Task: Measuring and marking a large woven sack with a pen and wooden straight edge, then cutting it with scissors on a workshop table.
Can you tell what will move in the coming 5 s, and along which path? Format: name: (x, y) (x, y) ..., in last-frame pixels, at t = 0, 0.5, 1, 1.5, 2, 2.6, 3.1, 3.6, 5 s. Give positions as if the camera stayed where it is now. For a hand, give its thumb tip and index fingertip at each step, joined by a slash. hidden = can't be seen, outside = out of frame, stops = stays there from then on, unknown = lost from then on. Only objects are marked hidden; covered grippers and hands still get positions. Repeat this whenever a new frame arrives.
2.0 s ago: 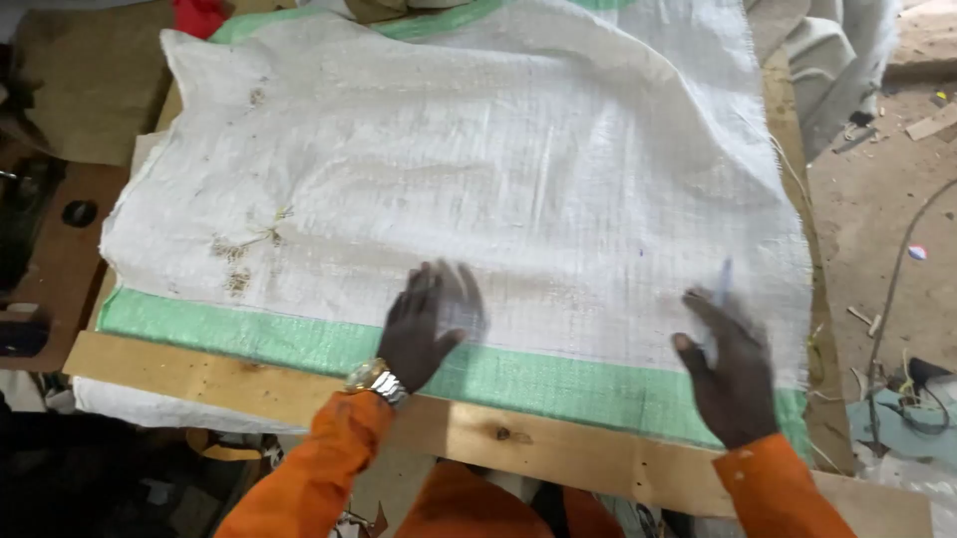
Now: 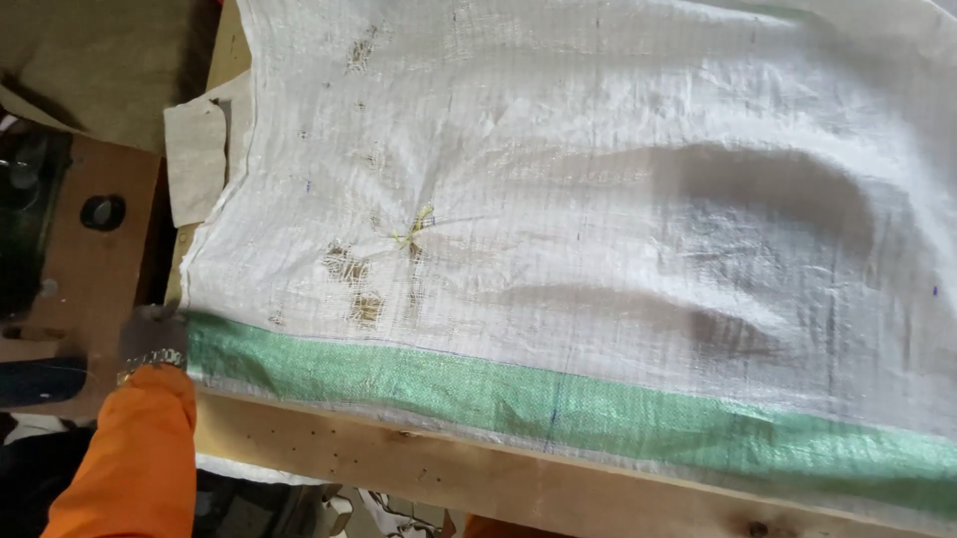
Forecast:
white woven sack with green stripes: (658, 202) (623, 191) (618, 199) (618, 196) (618, 196) (618, 196) (607, 195) (590, 193) (611, 207)
folded beige fabric piece: (202, 154) (202, 154) (202, 154) (198, 135) outside (423, 14) (424, 22) stops
left hand: (168, 319)/(181, 309) (214, 190)/(209, 190) (205, 190)/(207, 194) (189, 191)/(171, 190) outside (351, 47)/(315, 26) (455, 151)/(441, 89) (433, 153)/(413, 91) (291, 302)/(232, 270)

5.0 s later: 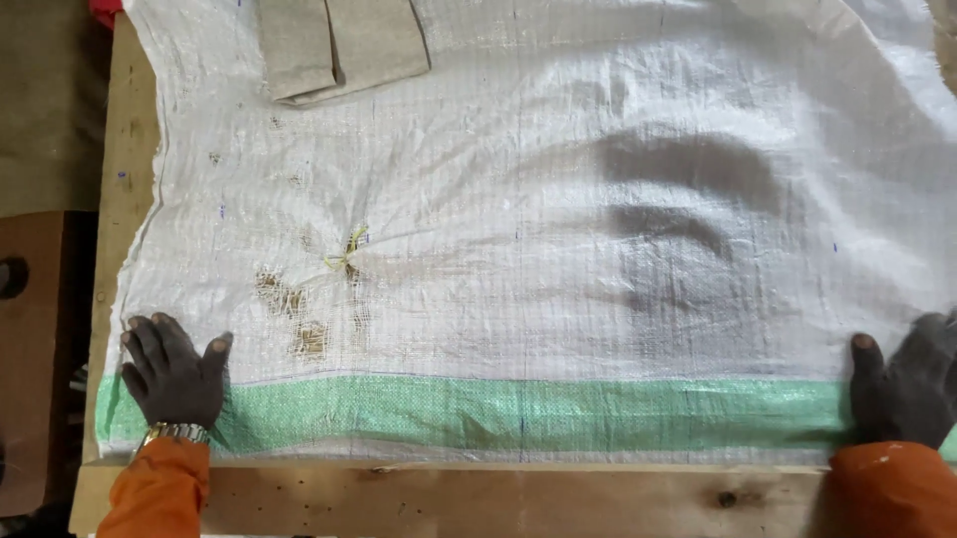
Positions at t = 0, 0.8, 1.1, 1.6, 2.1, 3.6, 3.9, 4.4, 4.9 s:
white woven sack with green stripes: (553, 202) (560, 194) (552, 185) (544, 191) (545, 194) (569, 201) (550, 200) (531, 193) (526, 205)
blue ballpoint pen: hidden hidden hidden outside outside (842, 64) (635, 176) (619, 171) (576, 225)
yellow tape measure: hidden outside outside outside outside (817, 129) stops
left hand: (226, 342)/(155, 317) (554, 416)/(531, 344) (742, 451)/(765, 369) (749, 432)/(770, 351) (754, 435)/(775, 350) (760, 397)/(740, 310) (495, 292)/(455, 233) (462, 276)/(423, 214) (324, 313)/(258, 266)
right hand: (859, 332)/(938, 313) outside outside outside outside (753, 158)/(805, 99) (594, 265)/(617, 203) (585, 253)/(607, 198) (543, 309)/(565, 253)

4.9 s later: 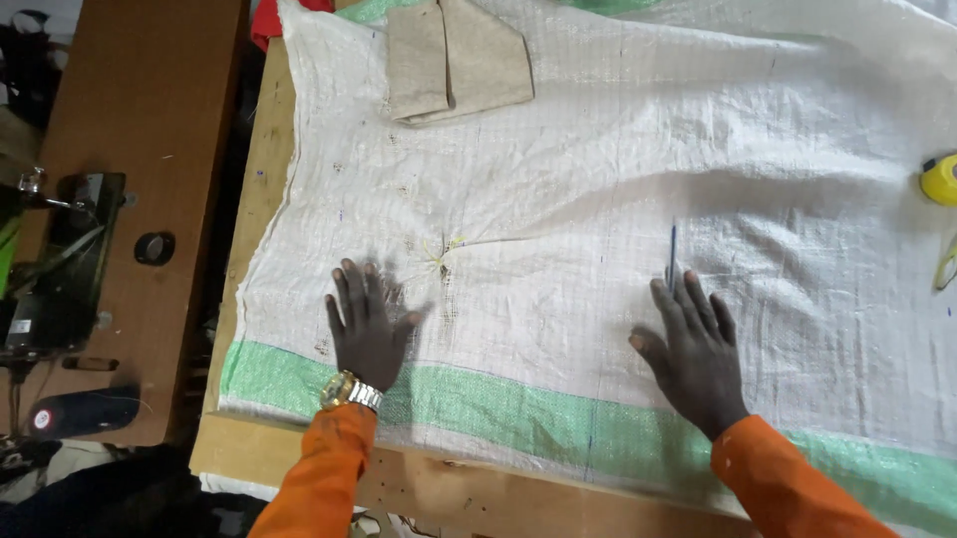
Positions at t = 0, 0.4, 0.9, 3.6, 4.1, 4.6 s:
white woven sack with green stripes: (621, 232) (616, 241) (620, 238) (639, 226) (638, 235) (620, 226)
long wooden straight edge: (613, 516) (613, 516) (649, 535) (698, 528) stops
blue ballpoint pen: (671, 257) (660, 279) (738, 458) hidden hidden hidden
left hand: (421, 312)/(371, 264) (382, 298)/(335, 259) (276, 496)/(209, 486) (248, 261)/(229, 286) (250, 259)/(231, 281) (238, 348)/(184, 342)
right hand: (629, 335)/(655, 282) (619, 354)/(644, 301) outside/(735, 488) unknown

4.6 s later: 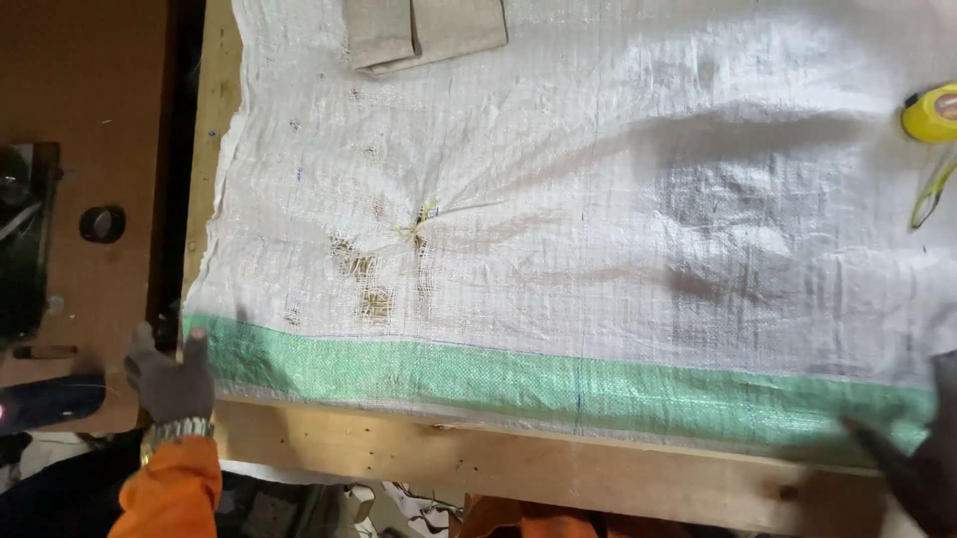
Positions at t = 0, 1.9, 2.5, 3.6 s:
long wooden straight edge: (680, 478) (647, 337) (636, 340) (650, 333)
left hand: (199, 329)/(138, 326) (178, 318)/(185, 283) (180, 321)/(183, 284) (195, 320)/(180, 291)

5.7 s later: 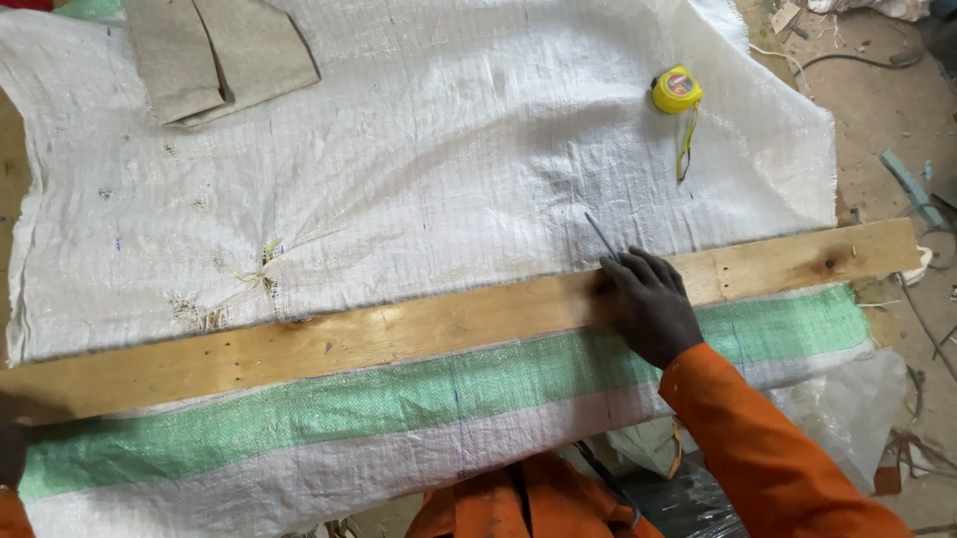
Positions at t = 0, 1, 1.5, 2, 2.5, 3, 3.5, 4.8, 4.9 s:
long wooden straight edge: (501, 314) (513, 317) (513, 317) (539, 317) (513, 324) stops
blue ballpoint pen: (601, 238) hidden hidden hidden (95, 323) (7, 358) (1, 356) (208, 312) (214, 313)
right hand: (617, 322)/(607, 260) (856, 294)/(856, 295) (889, 280)/(899, 277) unknown

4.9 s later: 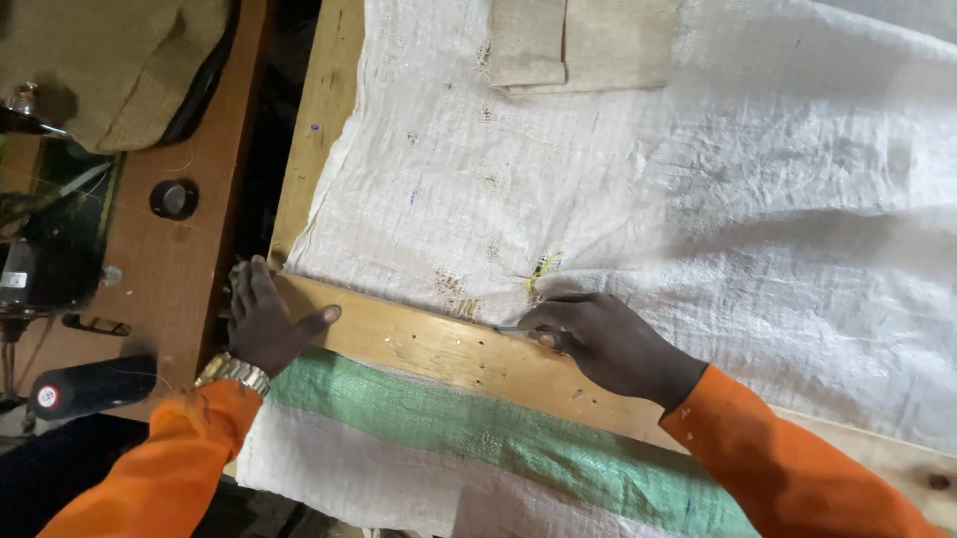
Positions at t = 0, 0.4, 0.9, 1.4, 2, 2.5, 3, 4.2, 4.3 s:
blue ballpoint pen: (523, 330) (617, 353) (771, 403) (925, 441) outside outside outside outside outside
left hand: (343, 309)/(262, 258) (372, 321)/(332, 278) (765, 465)/(695, 381) (754, 447)/(712, 374) (865, 525)/(896, 427) outside outside outside outside
right hand: (536, 331)/(525, 330) (632, 354)/(618, 355) (793, 405)/(767, 399) outside/(932, 444) outside outside outside outside outside

